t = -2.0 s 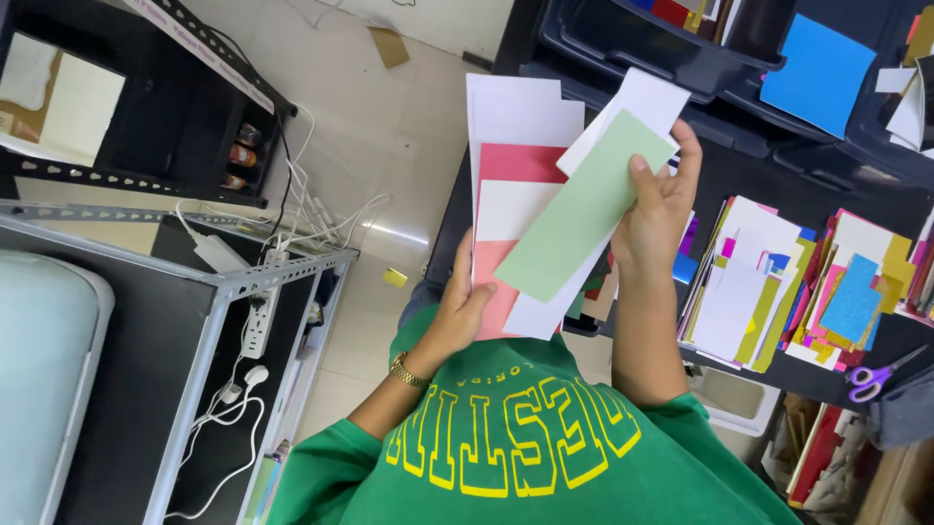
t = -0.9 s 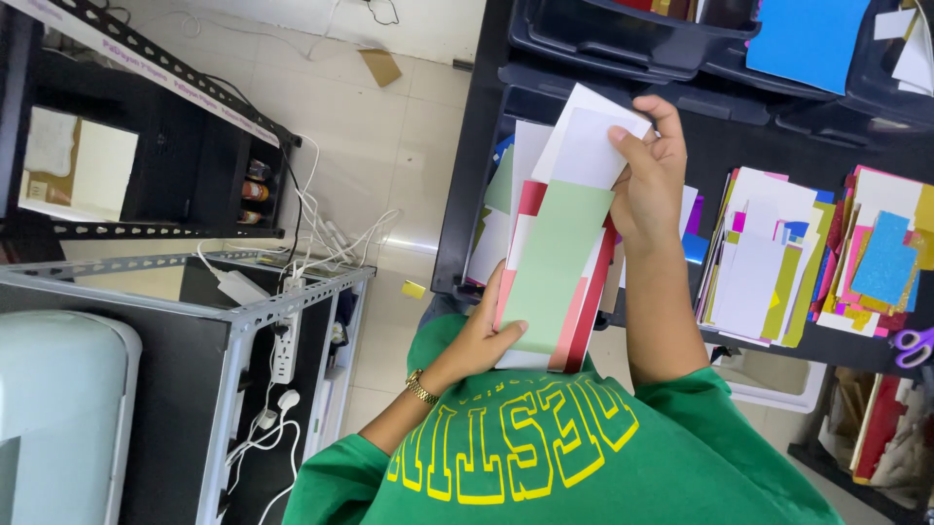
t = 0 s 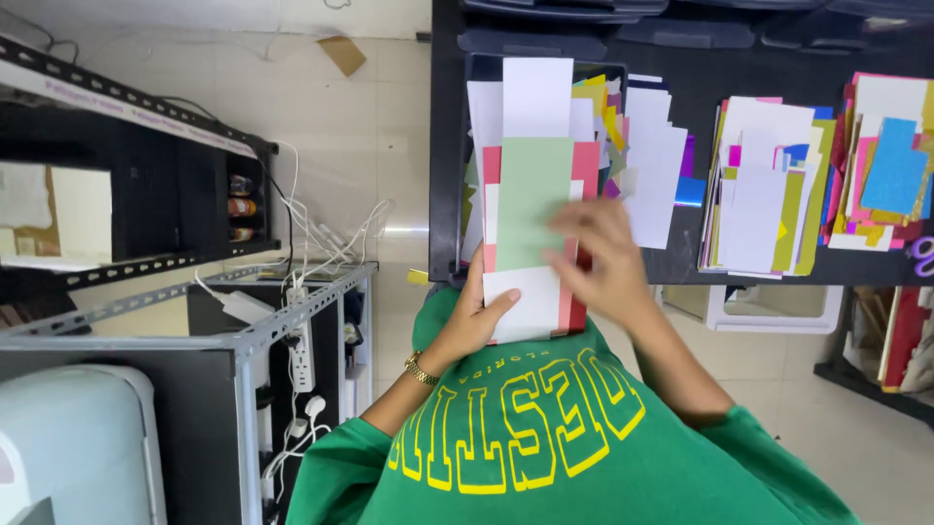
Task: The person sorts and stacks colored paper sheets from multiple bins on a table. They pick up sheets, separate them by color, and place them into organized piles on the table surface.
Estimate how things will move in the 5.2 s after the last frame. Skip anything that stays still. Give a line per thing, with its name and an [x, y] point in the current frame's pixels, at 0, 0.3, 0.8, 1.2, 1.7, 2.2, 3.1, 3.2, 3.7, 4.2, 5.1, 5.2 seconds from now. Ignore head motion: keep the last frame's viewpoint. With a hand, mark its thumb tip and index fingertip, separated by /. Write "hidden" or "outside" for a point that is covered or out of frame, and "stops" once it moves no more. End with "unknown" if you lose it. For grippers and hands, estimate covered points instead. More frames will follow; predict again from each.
stack of green, white and red paper strips: [534, 207] [551, 216] [620, 207] [754, 189] [764, 185] [775, 181] [751, 186] stops
white paper sheet: hidden hidden [502, 228] [502, 228] [502, 228] [502, 228] [502, 238] [502, 239] [503, 245] [492, 269] [480, 282] [469, 276]
light green paper sheet: [490, 156] [490, 156] [490, 156] [490, 156] [490, 156] [490, 156] [489, 143] [482, 140] [473, 135] [505, 146] [499, 175] [502, 181]
left hand: [521, 295]/[494, 234] [522, 307]/[503, 241] [602, 275]/[585, 215] [744, 234]/[724, 204] [775, 225]/[751, 181] [787, 232]/[774, 188] [490, 225]/[484, 184] [483, 230]/[480, 186] [473, 252]/[463, 208] [476, 266]/[465, 238] [458, 294]/[453, 268] [450, 291]/[437, 265]
right hand: [543, 247]/[548, 224] [550, 205]/[554, 167] [664, 263]/[694, 217] [766, 232]/[801, 197] [775, 226]/[806, 197] [798, 215]/[814, 196] [601, 195]/[598, 185] [569, 213]/[568, 201] [518, 209]/[522, 160] [540, 167]/[542, 157] [500, 165]/[497, 117] [506, 176]/[505, 121]

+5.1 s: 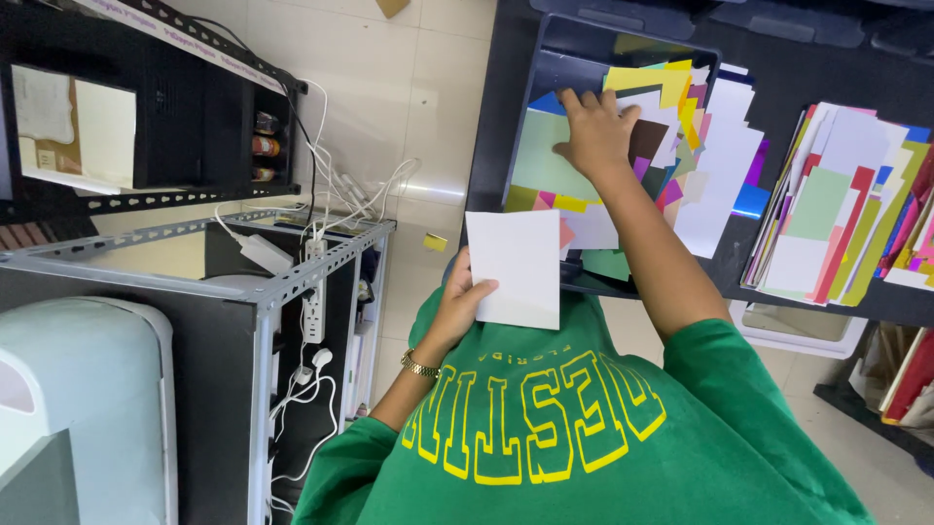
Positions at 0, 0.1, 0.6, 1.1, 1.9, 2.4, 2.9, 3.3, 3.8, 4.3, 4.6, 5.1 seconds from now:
white paper sheet: [515, 268] [505, 260] [449, 228] [453, 223] [526, 256] [532, 280] [452, 263] [461, 261] [464, 235] [525, 179] [511, 193] hidden
light green paper sheet: [552, 156] [554, 164] [539, 227] [570, 187] [567, 269] [573, 285] [472, 245] [485, 242] hidden hidden hidden hidden
bunch of yellow and white sheets: [594, 138] [594, 138] [594, 138] [594, 138] [594, 138] [594, 138] [581, 154] [580, 163] [696, 86] [631, 147] [554, 226] [553, 227]
left hand: [496, 281]/[492, 253] [486, 276]/[475, 247] [438, 251]/[417, 222] [437, 243]/[422, 216] [511, 274]/[495, 229] [512, 289]/[505, 247] [442, 282]/[429, 252] [452, 281]/[440, 248] [446, 257]/[429, 225] [512, 200]/[519, 160] [528, 202]/[535, 200] [545, 255]/[542, 233]
right hand: [554, 146]/[561, 92] [559, 159]/[569, 97] [544, 215]/[556, 197] [602, 192]/[602, 169] [602, 216]/[569, 182] [642, 179]/[601, 176] [549, 143]/[568, 115] [575, 143]/[581, 111] [749, 72]/[758, 54] [685, 134]/[676, 101] [585, 216]/[585, 164] [590, 210]/[602, 179]

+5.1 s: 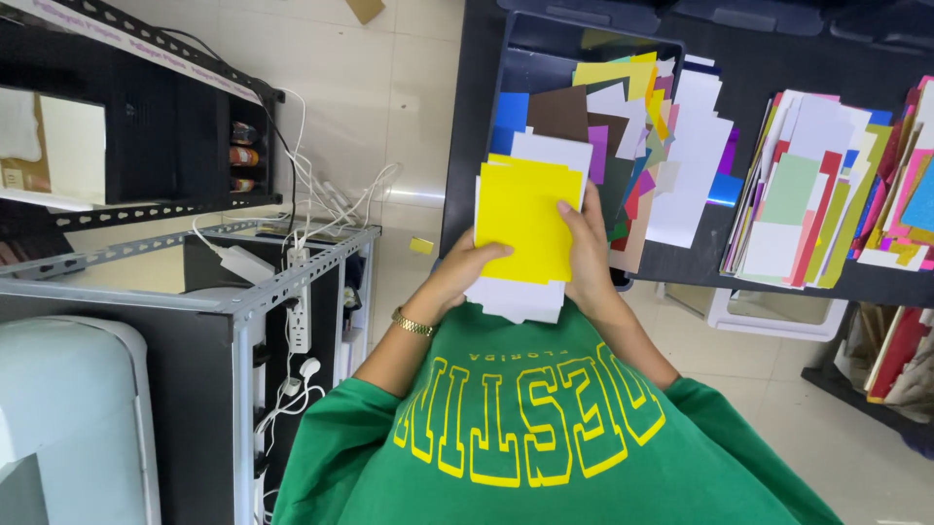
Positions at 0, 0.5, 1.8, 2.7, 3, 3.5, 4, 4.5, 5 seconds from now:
bunch of yellow and white sheets: [527, 222] [535, 242] [689, 273] outside outside outside hidden hidden hidden
heap of multicolored paper scraps: [620, 134] [620, 134] [620, 134] [620, 134] [620, 134] [620, 134] [620, 134] [609, 120] [546, 149]
left hand: [519, 249]/[517, 228] [517, 277]/[501, 211] [605, 289]/[610, 241] [848, 228]/[848, 181] [787, 201]/[769, 166] [793, 198]/[773, 162] [612, 158]/[612, 123] [637, 192]/[642, 113] [498, 171]/[494, 116]
right hand: [560, 202]/[572, 171] [579, 186]/[591, 142] [720, 206]/[736, 175] outside outside outside unknown

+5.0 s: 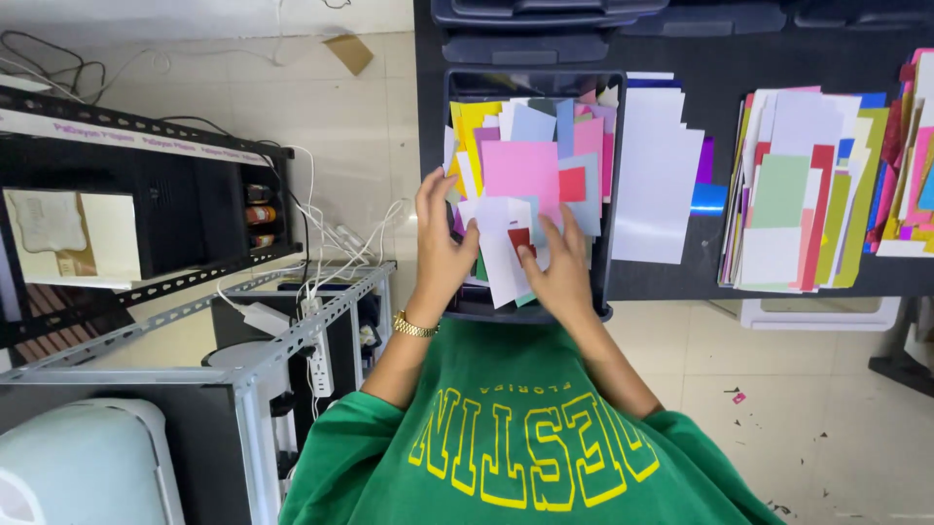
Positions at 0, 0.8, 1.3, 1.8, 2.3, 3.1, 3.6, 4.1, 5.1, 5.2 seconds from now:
light blue and pink sheets: [581, 204] [581, 204] [571, 246] [572, 268] [509, 283] [499, 303] [489, 329] [481, 329] [506, 337] [508, 337]
small red paper square: [572, 184] [572, 184] [561, 205] [595, 212] [584, 219] [559, 247] [545, 263] stops
long blue paper strip: [565, 128] [565, 128] [559, 164] [608, 147] [490, 186] [672, 183] [549, 221] stops
pink paper sheet: [520, 172] [520, 172] [520, 172] [520, 172] [520, 172] [520, 172] [520, 172] [509, 160] [505, 298] [511, 301]
left hand: [474, 225]/[459, 177] [452, 273]/[446, 246] [445, 285]/[437, 261] [496, 270]/[486, 233] [496, 281]/[485, 243] [482, 316]/[478, 285] [486, 336]/[487, 295] [470, 331]/[468, 286] [477, 302]/[465, 271] [505, 313]/[473, 278]
right hand: [520, 251]/[538, 219] [565, 148]/[588, 102] [568, 219]/[582, 199] [591, 239]/[600, 217] [594, 227]/[594, 223] [675, 168]/[671, 174] [481, 271]/[449, 269] [486, 201]/[485, 176] [517, 286]/[531, 288] [519, 294]/[534, 292]

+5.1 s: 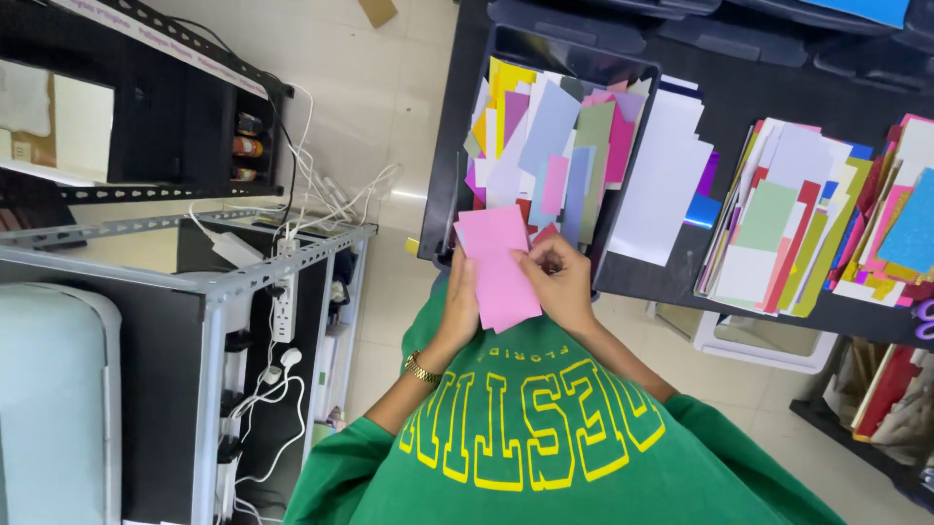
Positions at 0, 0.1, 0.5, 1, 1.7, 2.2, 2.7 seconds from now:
light blue and pink sheets: [491, 306] [493, 307] [499, 312] [497, 302] [462, 240] [473, 260] [484, 281]
pink paper sheet: [499, 267] [504, 271] [473, 314] [468, 300] [469, 232] [472, 230] [492, 264]
gray-blue paper sheet: [549, 127] [549, 127] [549, 127] [543, 127] [478, 274] [476, 285] [437, 273]
left hand: [477, 261]/[469, 230] [498, 280]/[473, 240] [458, 316]/[449, 291] [462, 330]/[460, 285] [447, 277]/[469, 263] [461, 302]/[473, 273] [435, 307]/[436, 264]
right hand: [518, 253]/[531, 257] [519, 260]/[535, 260] [555, 218]/[555, 195] [537, 142]/[552, 72] [504, 241]/[492, 215] [479, 256]/[475, 230] [605, 128]/[633, 116]

